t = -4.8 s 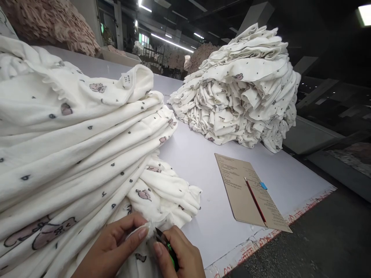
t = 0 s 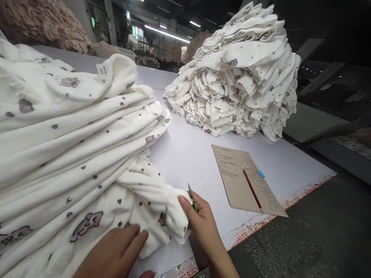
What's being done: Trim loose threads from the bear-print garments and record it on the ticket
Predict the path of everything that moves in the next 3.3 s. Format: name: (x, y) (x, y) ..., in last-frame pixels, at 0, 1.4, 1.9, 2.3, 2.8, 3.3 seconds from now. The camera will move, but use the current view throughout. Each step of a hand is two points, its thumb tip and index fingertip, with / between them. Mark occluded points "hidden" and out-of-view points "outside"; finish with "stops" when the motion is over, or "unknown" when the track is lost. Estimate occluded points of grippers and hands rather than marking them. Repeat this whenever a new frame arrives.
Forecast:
green thread snips: (193, 201) (172, 241) (167, 239) (162, 238) (157, 236) (159, 222)
white bear-print garment: (157, 216) (145, 213) (145, 213) (143, 213) (137, 218) (138, 217)
left hand: (142, 245)/(145, 226) (125, 230)/(141, 224) (122, 233)/(138, 226) (125, 231)/(139, 226) (134, 213)/(144, 214) (141, 217)/(141, 225)
right hand: (179, 195)/(179, 207) (159, 231)/(157, 231) unknown

